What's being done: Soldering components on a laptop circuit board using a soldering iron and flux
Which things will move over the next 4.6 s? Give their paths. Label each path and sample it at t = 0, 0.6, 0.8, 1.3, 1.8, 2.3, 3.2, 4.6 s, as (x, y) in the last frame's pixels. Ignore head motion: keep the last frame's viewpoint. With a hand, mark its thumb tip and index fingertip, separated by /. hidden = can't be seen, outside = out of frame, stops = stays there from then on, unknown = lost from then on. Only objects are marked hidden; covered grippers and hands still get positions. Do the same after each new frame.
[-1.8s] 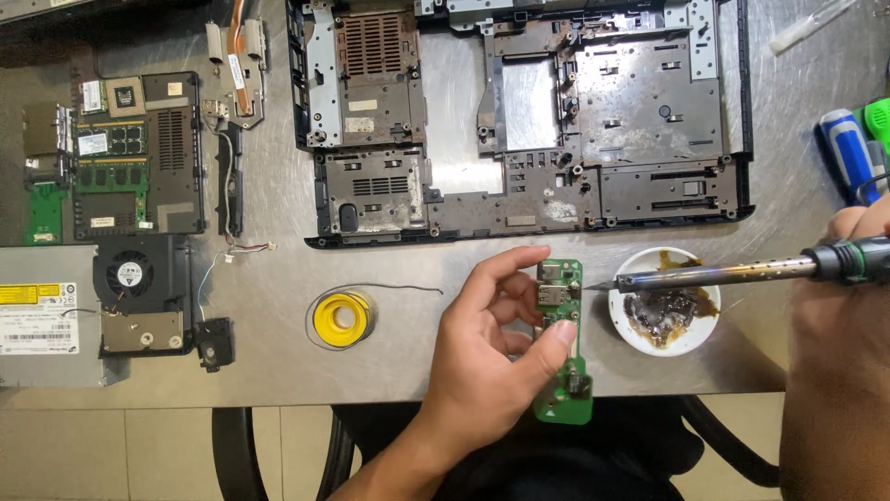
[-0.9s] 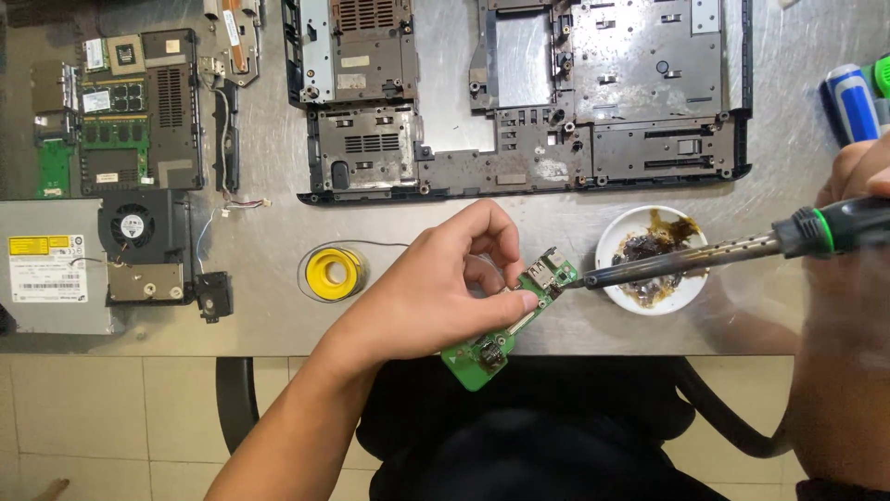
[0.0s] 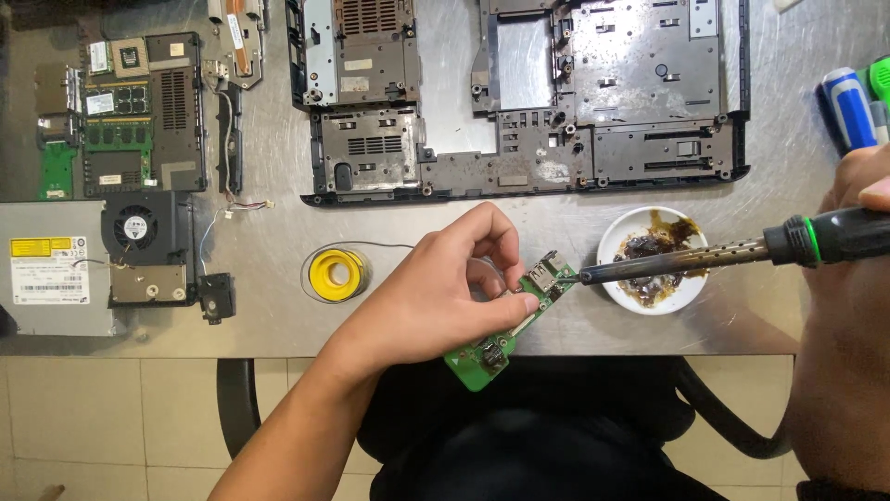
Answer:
right hand: (886, 188)/(859, 209) outside/(865, 207) (861, 194)/(855, 202) (880, 186)/(857, 205) (873, 190)/(858, 204) (887, 191)/(862, 211) outside/(868, 212) outside/(870, 210)

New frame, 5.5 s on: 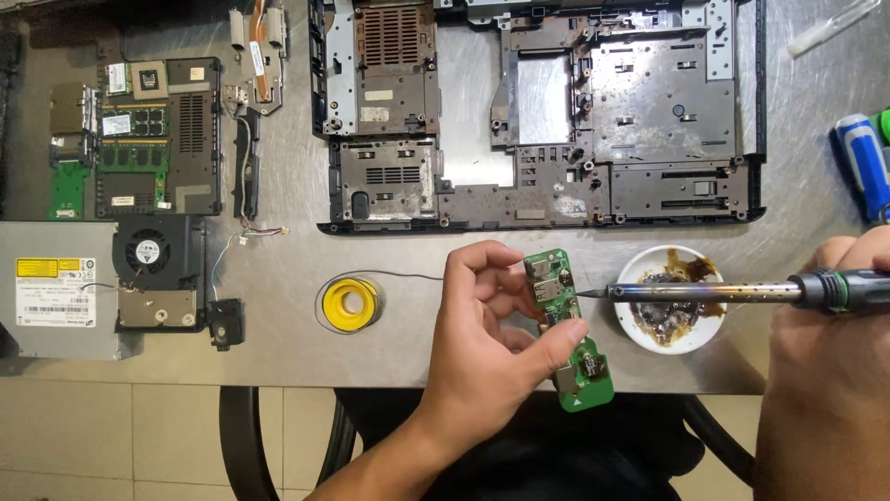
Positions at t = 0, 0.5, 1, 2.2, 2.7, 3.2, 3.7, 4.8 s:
small green USB circuit board: (566, 326) (570, 329) (578, 333) (581, 335) (579, 335) (583, 337) stops
left hand: (578, 329)/(520, 265) (585, 342)/(526, 273) (591, 346)/(535, 275) stops
right hand: (887, 244)/(887, 296) (878, 256)/(879, 285) (884, 260)/(882, 284) outside/(880, 274) outside/(882, 278) outside/(878, 274) outside/(878, 275) outside

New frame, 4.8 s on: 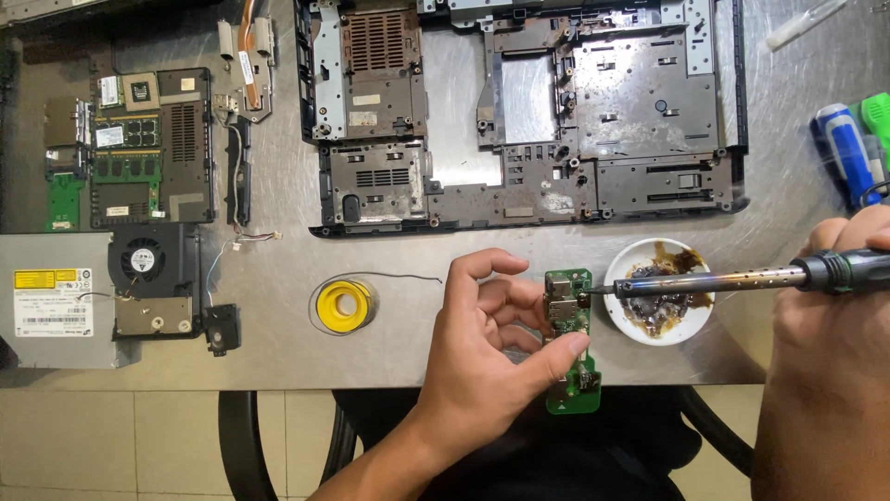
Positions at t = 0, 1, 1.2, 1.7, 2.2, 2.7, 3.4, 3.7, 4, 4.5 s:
small green USB circuit board: (572, 334) (568, 347) (550, 362) (548, 380) (551, 381) (552, 381) (545, 387) (545, 387) (548, 386) (553, 384)
soldering iron with black and green handle: (798, 274) (804, 269) (806, 274) (786, 276) (775, 274) (765, 274) (752, 275) stops
left hand: (578, 343)/(523, 274) (575, 339)/(522, 265) (563, 348)/(526, 260) (564, 376)/(549, 271) (569, 379)/(557, 271) (566, 384)/(562, 277) (561, 389)/(560, 284) (563, 390)/(564, 285) (566, 388)/(564, 285) (568, 378)/(559, 278)
right hand: outside/(873, 253) (882, 232)/outside outside/(888, 250) (883, 194)/(855, 222) (857, 180)/(851, 216) (887, 164)/(875, 207) outside/(846, 221) outside/(842, 223) outside/(841, 226) outside/(856, 223)

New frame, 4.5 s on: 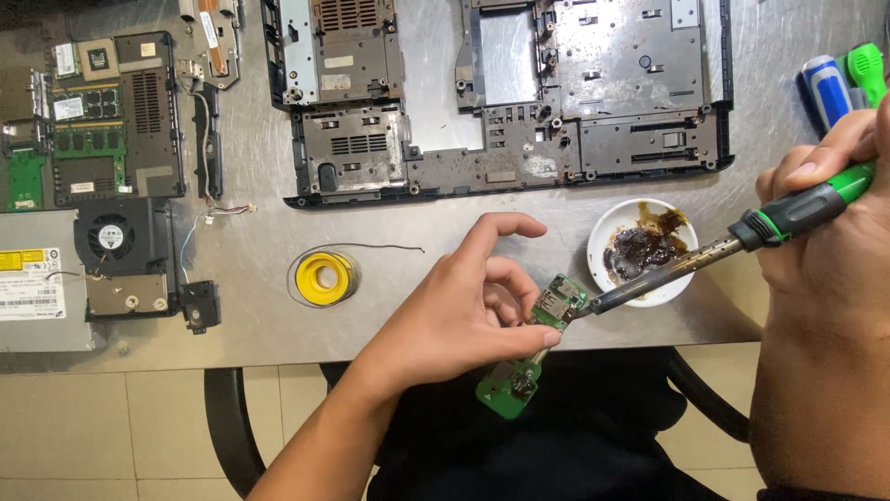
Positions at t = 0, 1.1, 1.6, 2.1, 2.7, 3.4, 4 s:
small green USB circuit board: (535, 349) (545, 334) (546, 332) (558, 328) (582, 315) (607, 300) (596, 298)
soldering iron with black and green handle: (740, 238) (797, 248) (804, 248) (803, 248) (822, 248) (820, 245) (811, 241)
left hand: (551, 342)/(541, 243) (559, 317)/(525, 219) (560, 315)/(528, 220) (571, 310)/(536, 215) (598, 298)/(564, 200) (628, 285)/(591, 192) (612, 272)/(575, 194)
right hand: outside/(839, 176) outside (839, 221)/(844, 245) (841, 209)/(855, 241) (859, 219)/(886, 244) outside outside

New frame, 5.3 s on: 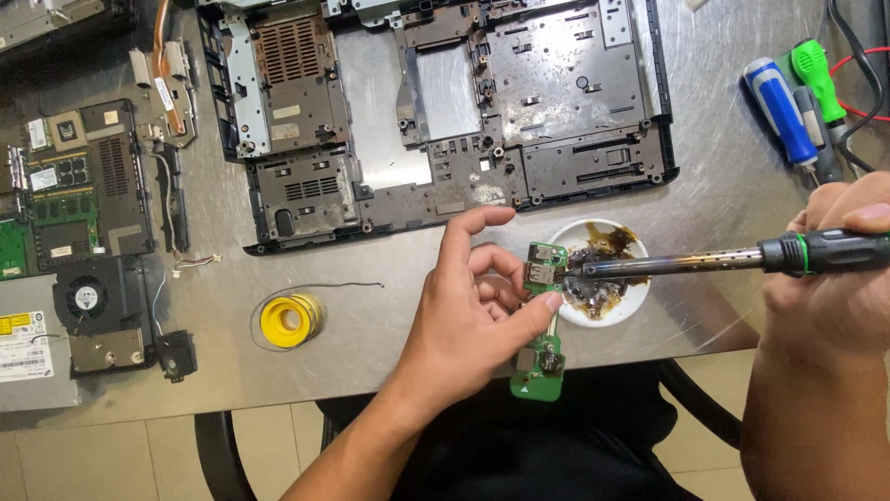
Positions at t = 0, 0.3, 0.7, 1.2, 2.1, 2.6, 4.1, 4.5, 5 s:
small green USB circuit board: (542, 324) (543, 325) (547, 325) (562, 318) (562, 318) (560, 321) (523, 344) (525, 342) (533, 333)
soldering iron with black and green handle: (765, 256) (769, 258) (769, 264) (783, 267) (774, 260) (773, 259) (763, 252) (762, 251) (776, 249)
left hand: (555, 299)/(514, 222) (550, 297)/(509, 221) (549, 295)/(505, 227) (568, 312)/(505, 247) (569, 311)/(502, 246) (565, 311)/(500, 249) (543, 335)/(509, 227) (545, 330)/(511, 227) (549, 319)/(508, 218)
right hand: (883, 217)/(857, 232) outside/(861, 240) outside/(865, 245) outside/(873, 255) (889, 232)/(861, 242) (884, 231)/(854, 237) (869, 185)/(852, 220) (872, 190)/(854, 220) (877, 206)/(859, 223)

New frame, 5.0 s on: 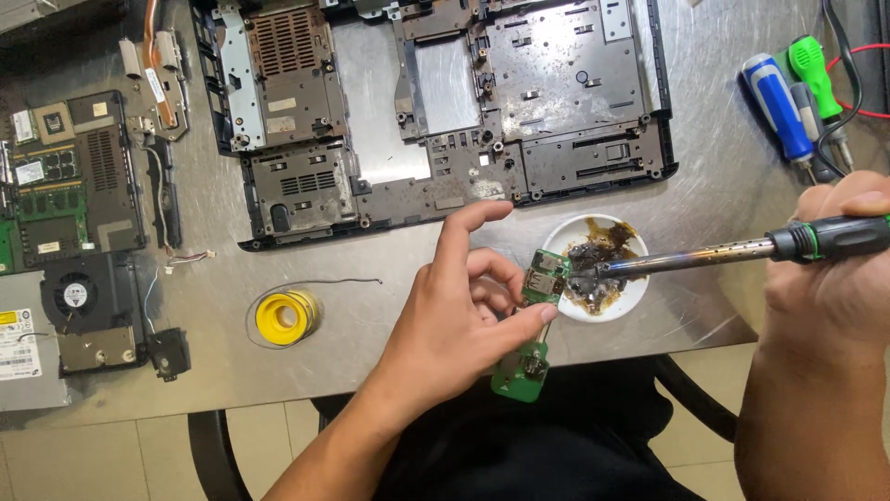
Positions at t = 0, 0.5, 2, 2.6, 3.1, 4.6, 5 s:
left hand: (552, 315)/(510, 213) (558, 307)/(508, 214) (555, 303)/(503, 213) (556, 300)/(502, 210) (554, 300)/(502, 210) (553, 328)/(506, 206) (550, 338)/(521, 207)
right hand: (873, 202)/(856, 219) (879, 207)/(859, 227) (884, 219)/(861, 236) (887, 221)/(860, 232) outside/(862, 232) (884, 199)/(861, 222) (862, 171)/(851, 207)

